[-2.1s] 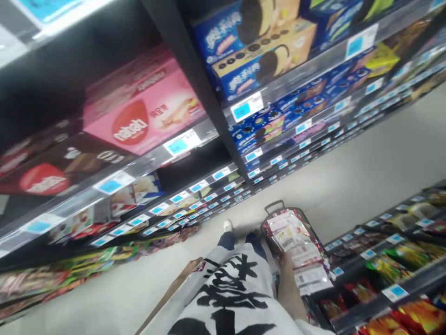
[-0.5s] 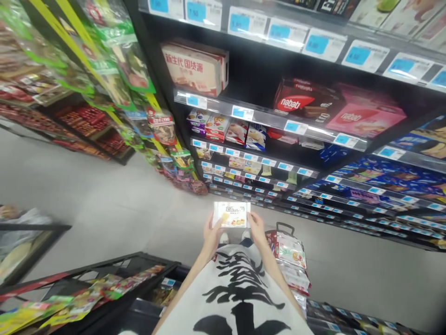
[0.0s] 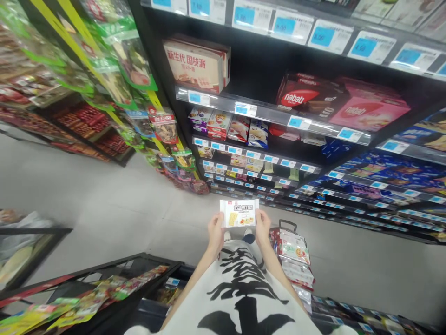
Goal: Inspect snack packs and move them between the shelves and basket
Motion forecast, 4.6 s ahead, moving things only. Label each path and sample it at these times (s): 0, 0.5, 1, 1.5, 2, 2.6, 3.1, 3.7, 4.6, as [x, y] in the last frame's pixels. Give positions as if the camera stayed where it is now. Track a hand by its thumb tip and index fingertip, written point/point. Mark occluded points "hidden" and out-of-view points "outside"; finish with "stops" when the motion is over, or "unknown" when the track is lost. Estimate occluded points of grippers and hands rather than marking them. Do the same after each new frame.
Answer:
small white cracker pack: [239, 213] [235, 212] [233, 207] [227, 201] [227, 207] [225, 206] [230, 208] [238, 208] [231, 220]
left hand: [223, 213]/[223, 220] [218, 211]/[218, 217] [223, 225]/[225, 207] [231, 217]/[226, 210] [227, 224]/[221, 221] [231, 222]/[223, 217] [235, 220]/[238, 212] [232, 227]/[236, 221] [220, 226]/[216, 224]
right hand: [256, 210]/[253, 213] [252, 210]/[249, 212] [250, 207]/[248, 210] [227, 225]/[219, 222] [225, 231]/[215, 229] [228, 228]/[220, 221] [235, 218]/[243, 204] [248, 219]/[251, 209] [238, 233]/[247, 220]

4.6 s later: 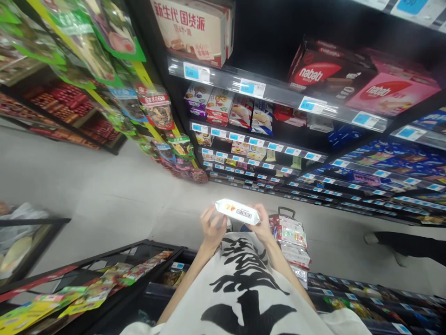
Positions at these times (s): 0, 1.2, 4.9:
small white cracker pack: [237, 211] [240, 211] [321, 134]
left hand: [225, 217]/[222, 215] [233, 208]/[225, 200] unknown
right hand: [245, 224]/[253, 211] [253, 211]/[251, 203] unknown

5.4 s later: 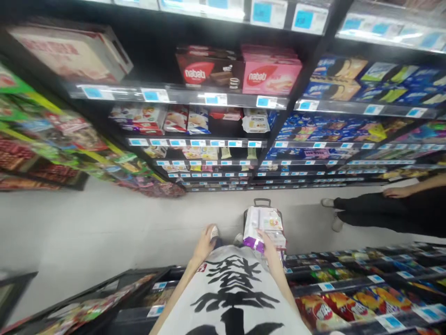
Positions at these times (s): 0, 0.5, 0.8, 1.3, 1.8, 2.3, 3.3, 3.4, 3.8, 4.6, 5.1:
white and purple fruit cookie pack: hidden [207, 218] [203, 210] [182, 197] [189, 177] [186, 180] [130, 180] [128, 182] [129, 184] [94, 197] [85, 195]
left hand: [214, 241]/[216, 227] [211, 222]/[208, 216] [204, 214]/[204, 210] [172, 192]/[182, 190] [146, 189]/[171, 184] [158, 193]/[165, 191] [83, 182]/[108, 183] [82, 183]/[107, 183] [89, 182]/[116, 186] [75, 186]/[90, 183] [62, 188]/[73, 187]

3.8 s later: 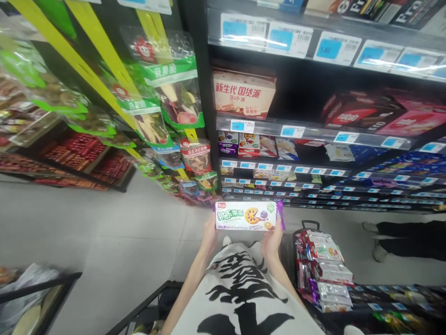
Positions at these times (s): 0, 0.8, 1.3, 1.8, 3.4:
white and purple fruit cookie pack: [247, 216] [229, 231] [229, 231] [238, 218] [235, 229]
left hand: [216, 212]/[224, 213] [203, 215]/[206, 210] [199, 218]/[201, 216] [204, 219]/[205, 225] [209, 218]/[216, 219]
right hand: [277, 219]/[270, 211] [260, 239]/[259, 225] [263, 237]/[260, 224] [271, 218]/[267, 217] [263, 223]/[263, 229]

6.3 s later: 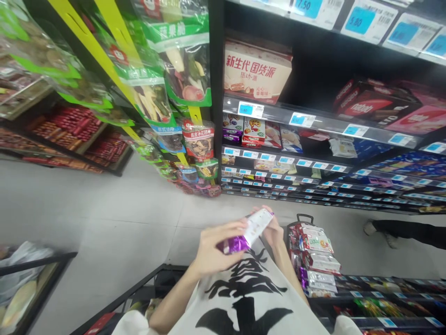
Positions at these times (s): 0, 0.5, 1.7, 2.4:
white and purple fruit cookie pack: [249, 231] [232, 218] [259, 145] [233, 126]
left hand: [243, 247]/[246, 233] [209, 204]/[207, 198] [217, 219]/[219, 215] [211, 222]/[212, 218]
right hand: [264, 220]/[262, 210] [256, 216]/[255, 209] [271, 160]/[268, 153] [233, 119]/[238, 119]

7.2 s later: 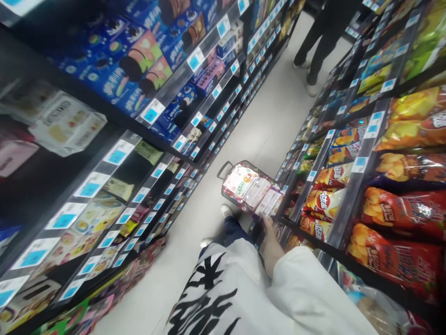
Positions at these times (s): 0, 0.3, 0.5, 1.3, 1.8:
pair of white and purple cookie packs: [268, 203] [258, 201] [248, 200] [194, 191] outside

